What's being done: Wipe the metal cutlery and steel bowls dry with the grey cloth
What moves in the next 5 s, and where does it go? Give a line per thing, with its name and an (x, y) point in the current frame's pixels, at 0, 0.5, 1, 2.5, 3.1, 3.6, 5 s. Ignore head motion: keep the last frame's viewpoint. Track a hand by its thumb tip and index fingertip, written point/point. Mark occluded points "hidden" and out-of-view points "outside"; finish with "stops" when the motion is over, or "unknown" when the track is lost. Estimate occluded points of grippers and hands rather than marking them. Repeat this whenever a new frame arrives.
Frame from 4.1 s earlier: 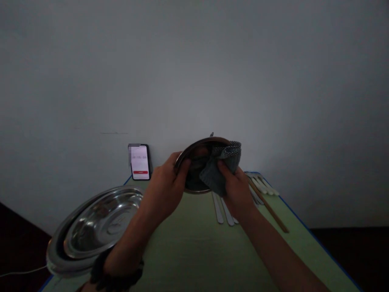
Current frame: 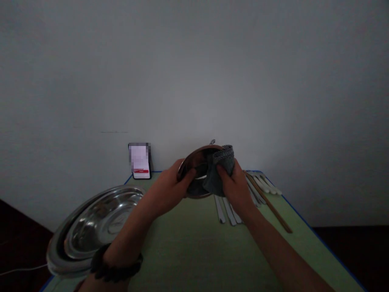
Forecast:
small steel bowl: (202, 171) (203, 192) (206, 164) (197, 170) (205, 194) (195, 208) (190, 199)
grey cloth: (219, 168) (217, 171) (217, 168) (210, 169) (213, 181) (201, 190) (200, 187)
left hand: (198, 171)/(197, 168) (203, 185)/(209, 180) (200, 162)/(202, 156) (189, 159)/(190, 157) (198, 176)/(208, 183) (181, 193)/(191, 188) (176, 190)/(185, 186)
right hand: (218, 164)/(218, 159) (215, 170)/(216, 161) (215, 166)/(217, 161) (213, 168)/(214, 164) (213, 179)/(216, 175) (202, 186)/(202, 180) (202, 185)/(204, 177)

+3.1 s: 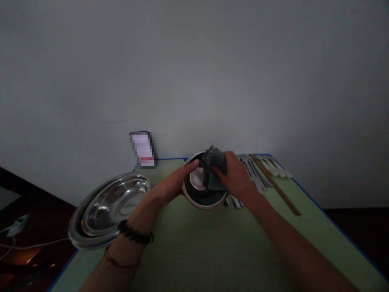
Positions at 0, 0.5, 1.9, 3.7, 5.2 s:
small steel bowl: (205, 180) (196, 193) (191, 185) (193, 184) hidden
grey cloth: (214, 167) (201, 176) (201, 173) (199, 181) (194, 181)
left hand: (198, 162)/(209, 169) (181, 180)/(193, 174) (176, 177)/(186, 173) (179, 180)/(182, 172) unknown
right hand: (215, 164)/(218, 161) (203, 172)/(203, 166) (204, 171)/(205, 163) (189, 190)/(189, 175) (204, 186)/(203, 184)

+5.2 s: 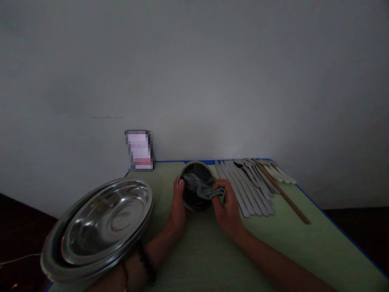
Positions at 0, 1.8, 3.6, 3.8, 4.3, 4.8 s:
grey cloth: (203, 188) (201, 186) (204, 204) (200, 189) (201, 186) (203, 183)
right hand: (215, 194)/(214, 192) (195, 204)/(185, 189) (204, 210)/(201, 203) (203, 196)/(198, 182) (206, 191)/(208, 165) (207, 190)/(212, 164)

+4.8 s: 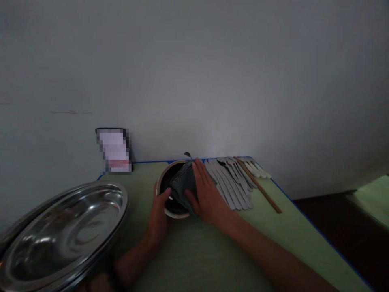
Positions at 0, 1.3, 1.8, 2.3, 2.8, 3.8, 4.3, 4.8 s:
small steel bowl: (179, 189) (187, 197) (194, 209) (190, 201) (189, 198) (196, 206) (184, 194) (201, 163)
grey cloth: (184, 185) (191, 182) (199, 197) (203, 194) (198, 193) (200, 183) (198, 187) (211, 145)
left hand: (169, 188)/(167, 174) (179, 199)/(176, 181) (186, 213)/(183, 185) (179, 192)/(187, 192) (175, 187)/(186, 184) (186, 204)/(182, 184) (187, 205)/(168, 181) (191, 163)/(187, 144)
right hand: (188, 192)/(193, 165) (190, 182)/(195, 157) (195, 186)/(192, 171) (206, 179)/(205, 175) (204, 186)/(193, 192) (195, 183)/(200, 180) (192, 184)/(191, 183) (210, 146)/(207, 145)

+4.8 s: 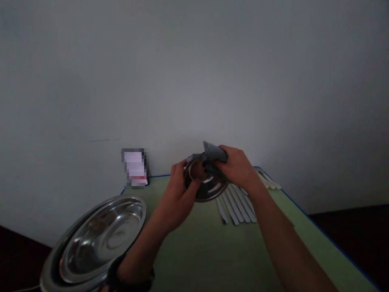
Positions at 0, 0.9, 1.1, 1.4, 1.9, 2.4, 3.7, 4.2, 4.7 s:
small steel bowl: (205, 177) (196, 157) (196, 153) (193, 160) (200, 172) (181, 153) (202, 169) (193, 151) (200, 165)
grey cloth: (214, 160) (220, 150) (207, 157) (208, 156) (215, 157) (198, 162) (219, 160) (205, 162) (218, 161)
left hand: (197, 178)/(193, 162) (190, 140)/(193, 128) (189, 145)/(186, 128) (188, 152)/(187, 131) (200, 159)/(205, 143) (172, 149)/(165, 130) (202, 163)/(207, 142) (180, 154)/(175, 139) (199, 163)/(199, 138)
right hand: (213, 161)/(211, 160) (214, 141)/(214, 153) (204, 149)/(201, 156) (205, 154)/(205, 151) (207, 153)/(211, 157) (195, 158)/(195, 165) (215, 160)/(217, 167) (202, 155)/(201, 165) (215, 160)/(217, 166)

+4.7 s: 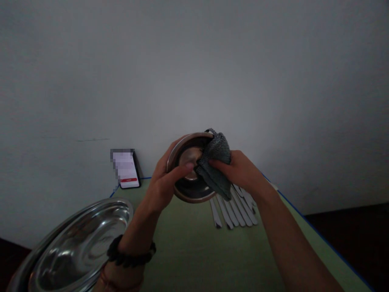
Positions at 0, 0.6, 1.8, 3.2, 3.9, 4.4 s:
small steel bowl: (194, 167) (189, 152) (189, 170) (179, 152) (192, 172) (192, 167)
grey cloth: (215, 162) (202, 166) (204, 165) (197, 165) (210, 155) (211, 151)
left hand: (193, 165)/(193, 137) (183, 157)/(168, 130) (182, 159)/(192, 136) (171, 155)/(162, 132) (181, 150)/(189, 138) (178, 146)/(195, 142)
right hand: (211, 162)/(213, 168) (198, 160)/(195, 165) (200, 161)/(200, 166) (195, 160)/(193, 162) (206, 156)/(210, 157) (209, 149)/(209, 152)

